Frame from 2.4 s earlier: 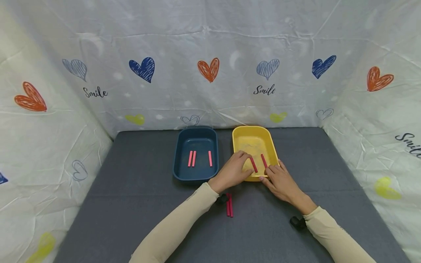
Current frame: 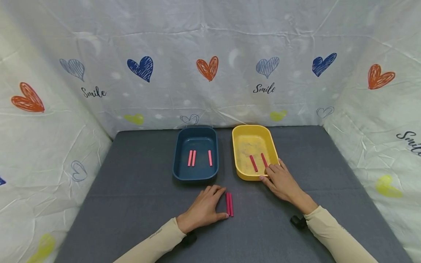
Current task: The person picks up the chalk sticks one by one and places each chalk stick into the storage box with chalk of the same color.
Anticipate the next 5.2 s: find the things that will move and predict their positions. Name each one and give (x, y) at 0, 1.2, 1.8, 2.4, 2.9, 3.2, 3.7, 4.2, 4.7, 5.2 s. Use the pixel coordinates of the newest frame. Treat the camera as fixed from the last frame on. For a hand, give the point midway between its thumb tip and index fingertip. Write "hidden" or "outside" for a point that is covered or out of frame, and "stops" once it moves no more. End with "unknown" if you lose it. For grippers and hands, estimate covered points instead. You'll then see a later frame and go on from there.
dark pink chalk stick: (228, 204) (227, 203) (228, 190) (229, 178) (230, 167) (232, 163) (239, 155) (246, 152) (249, 150) (255, 147)
left hand: (215, 199) (215, 200) (216, 188) (217, 178) (218, 166) (220, 161) (227, 155) (233, 152) (236, 150) (242, 146)

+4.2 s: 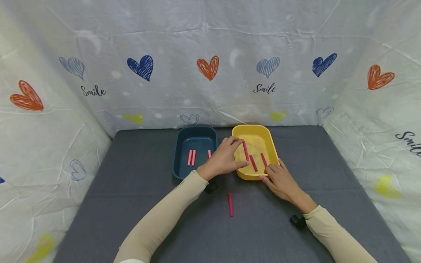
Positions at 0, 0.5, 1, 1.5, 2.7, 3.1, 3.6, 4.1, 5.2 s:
dark pink chalk stick: (246, 152) (249, 150) (255, 147) (258, 147) (257, 156) (257, 157) (258, 158) (261, 161) (261, 161)
left hand: (233, 152) (236, 150) (242, 146) (244, 146) (244, 155) stops

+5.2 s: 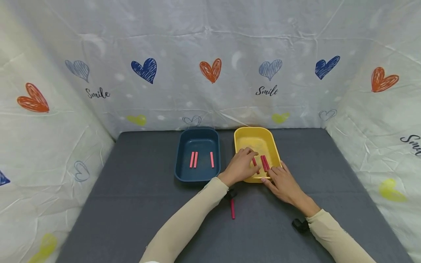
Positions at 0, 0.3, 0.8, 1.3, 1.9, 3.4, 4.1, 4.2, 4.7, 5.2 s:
dark pink chalk stick: (232, 207) (232, 207) (232, 207) (232, 207) (232, 207) (232, 207) (233, 207) (233, 207) (233, 207) (234, 198)
left hand: (246, 159) (245, 163) (242, 171) (236, 179) (226, 183) (221, 204) (221, 205) (221, 205) (221, 205) (223, 196)

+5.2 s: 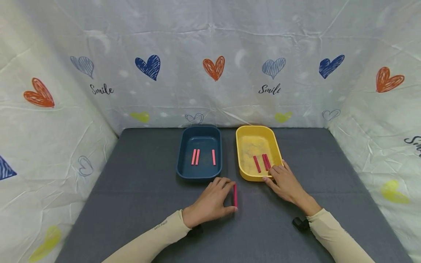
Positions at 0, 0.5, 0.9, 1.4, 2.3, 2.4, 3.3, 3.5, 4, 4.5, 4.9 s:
dark pink chalk stick: (236, 196) (238, 185) (244, 171) (247, 160) (252, 153) (252, 153) (253, 160) (252, 160) (251, 162) hidden hidden
left hand: (224, 194) (226, 184) (231, 171) (234, 159) (239, 153) (239, 153) (240, 159) stops

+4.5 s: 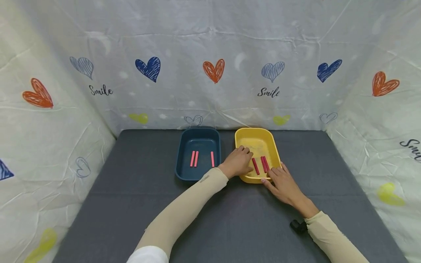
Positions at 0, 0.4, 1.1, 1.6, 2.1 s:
left hand: (239, 161) (240, 162) (236, 172) (229, 175) (219, 174)

